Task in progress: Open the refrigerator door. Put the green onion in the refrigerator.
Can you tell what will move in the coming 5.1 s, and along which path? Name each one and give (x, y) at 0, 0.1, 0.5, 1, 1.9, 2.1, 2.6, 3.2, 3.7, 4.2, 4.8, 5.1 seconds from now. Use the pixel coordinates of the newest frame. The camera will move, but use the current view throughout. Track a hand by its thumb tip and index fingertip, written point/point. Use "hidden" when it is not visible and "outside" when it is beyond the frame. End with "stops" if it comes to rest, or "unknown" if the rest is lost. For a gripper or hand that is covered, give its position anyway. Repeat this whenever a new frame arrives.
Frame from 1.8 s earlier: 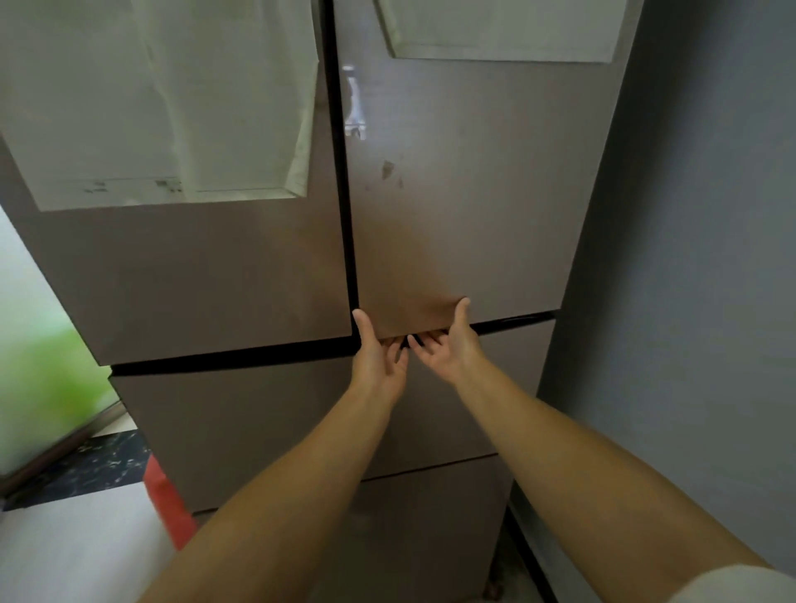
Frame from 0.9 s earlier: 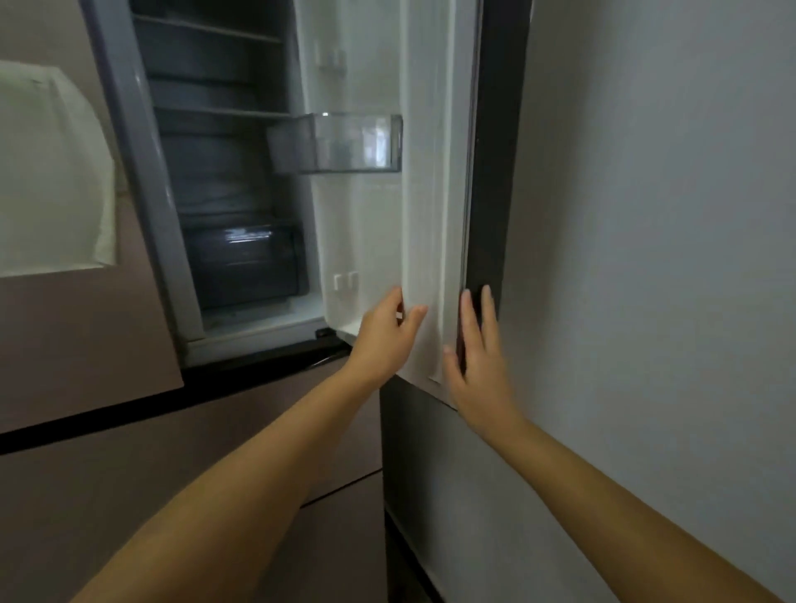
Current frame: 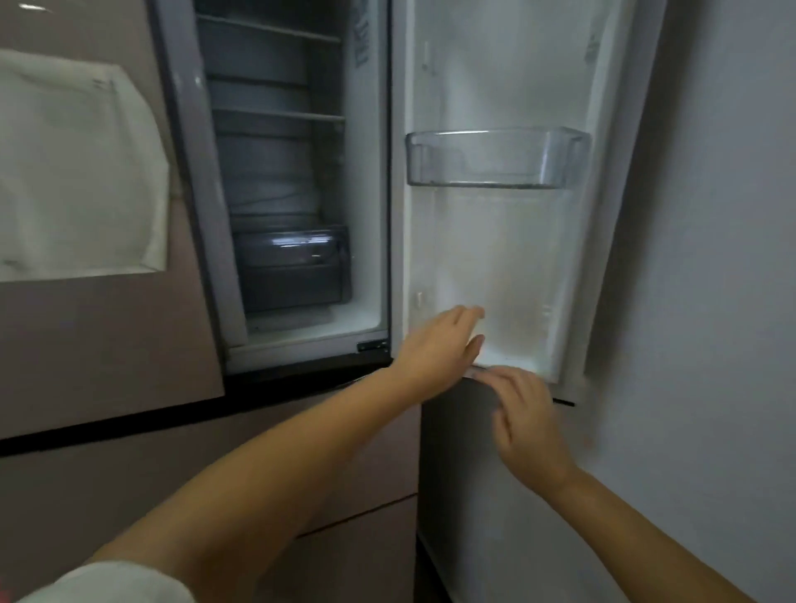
right refrigerator door: (510, 199) (387, 321) (387, 321) (387, 321) (387, 321) (387, 321) hidden hidden hidden hidden hidden hidden
left refrigerator door: (93, 218) (93, 218) outside outside outside outside outside outside outside outside hidden hidden
left hand: (480, 332)/(480, 307) (390, 332)/(390, 322) (186, 347)/(185, 347) (197, 357)/(191, 350) (147, 386)/(148, 379) (74, 424)/(93, 389) outside outside outside unknown
right hand: (503, 406)/(479, 372) (432, 407)/(408, 387) (237, 327)/(227, 309) (219, 314)/(202, 308) (185, 379)/(159, 359) (127, 443)/(97, 399) outside outside outside unknown

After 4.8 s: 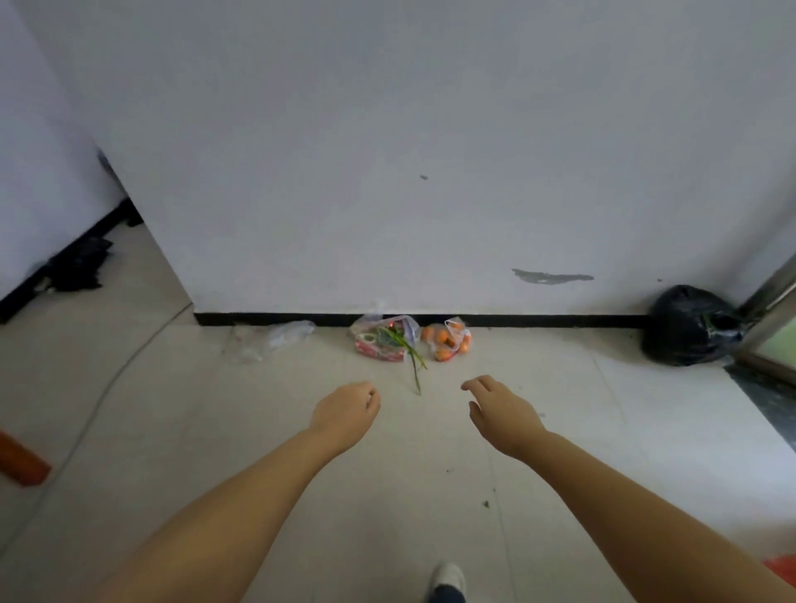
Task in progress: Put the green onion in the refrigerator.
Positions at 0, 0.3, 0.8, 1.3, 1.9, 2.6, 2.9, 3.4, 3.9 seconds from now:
thick green onion bunch: (403, 343) (403, 343) (403, 343) (403, 343) (403, 343) (403, 343) (396, 348) (392, 336) (383, 350)
left hand: (372, 392)/(366, 409) (381, 318)/(375, 330) (360, 251)/(355, 258) (378, 290)/(376, 297) (372, 328)/(370, 329) (356, 327)/(353, 332) (359, 333)/(358, 338) (368, 335)/(370, 338) (366, 330)/(368, 330)
right hand: (470, 399)/(461, 380) (439, 331)/(433, 323) (407, 265)/(403, 264) (396, 292)/(394, 290) (400, 320)/(393, 309) (380, 315)/(382, 321) (368, 328)/(368, 327) (374, 321)/(374, 322) (369, 331)/(372, 333)

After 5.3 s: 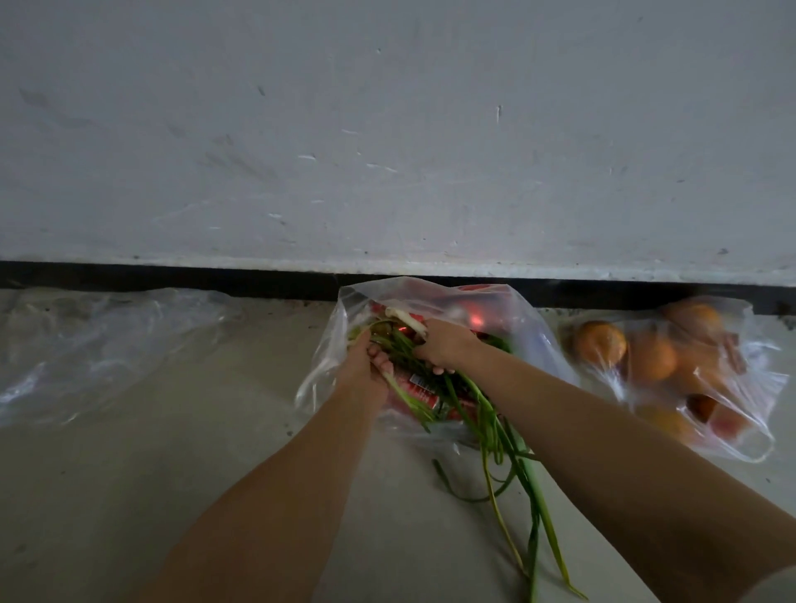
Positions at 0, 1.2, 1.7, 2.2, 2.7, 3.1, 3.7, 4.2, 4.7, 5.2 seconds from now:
thick green onion bunch: (479, 404) (550, 423) hidden hidden hidden hidden hidden hidden hidden hidden
thin green onion bunch: (404, 379) (419, 390) hidden hidden hidden hidden hidden hidden hidden hidden
left hand: (371, 331)/(374, 343) (429, 352)/(443, 347) unknown
right hand: (425, 356)/(426, 355) (468, 325)/(466, 350) unknown

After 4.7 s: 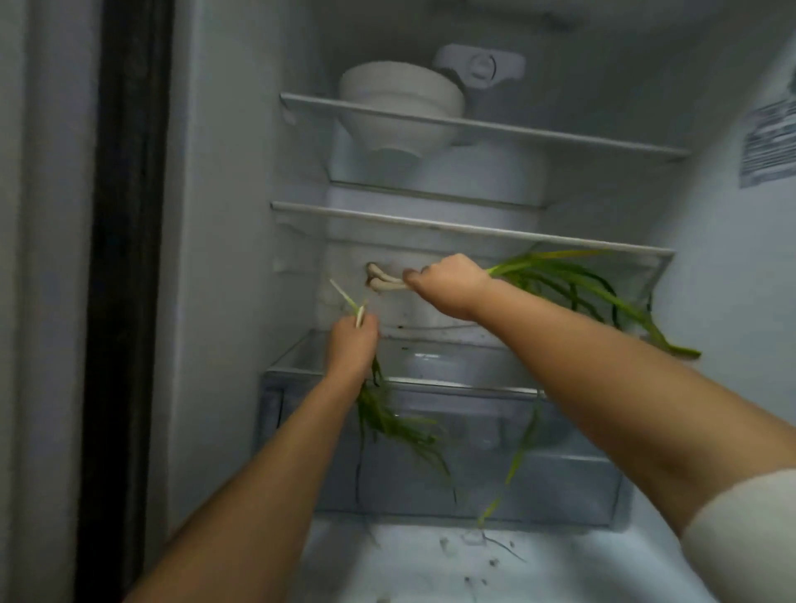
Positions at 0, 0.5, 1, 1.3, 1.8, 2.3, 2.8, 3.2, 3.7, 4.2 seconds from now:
thick green onion bunch: (522, 274) (436, 304) (428, 333) stops
thin green onion bunch: (377, 398) (361, 407) (355, 401) (356, 352) (405, 327) (411, 309) (396, 339) (377, 344) (405, 345) (405, 345)
left hand: (372, 312)/(380, 336) (370, 329)/(371, 345) (367, 325)/(366, 339) (352, 269)/(366, 283) (397, 250)/(419, 256) (378, 237)/(380, 239) (364, 319)/(358, 321) (337, 346)/(338, 331) (394, 301)/(389, 304) (352, 488)/(348, 500)
right hand: (426, 276)/(412, 269) (365, 318)/(357, 308) (349, 315)/(342, 323) (373, 284)/(362, 289) (407, 275)/(414, 273) (381, 276)/(382, 289) (385, 332)/(387, 329) (376, 345)/(374, 338) (441, 315)/(432, 318) (397, 472)/(393, 478)

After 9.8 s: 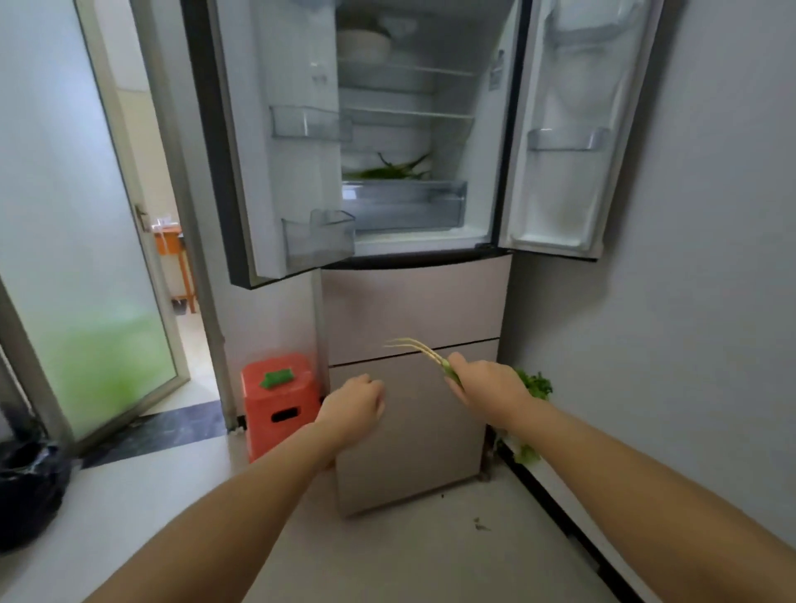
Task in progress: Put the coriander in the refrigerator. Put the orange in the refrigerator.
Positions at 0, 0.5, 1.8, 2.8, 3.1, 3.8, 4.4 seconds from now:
coriander bunch: (498, 389) (487, 250) (384, 164) (402, 170) (402, 170) hidden hidden
left hand: (380, 396)/(376, 397) (413, 256)/(413, 260) (373, 177)/(370, 181) (386, 192)/(379, 188) (385, 225)/(379, 227) (256, 480)/(248, 491) outside
right hand: (445, 372)/(455, 367) (454, 237)/(462, 236) (369, 164)/(368, 163) (397, 181)/(394, 181) (387, 215)/(382, 214) (303, 412)/(301, 413) outside

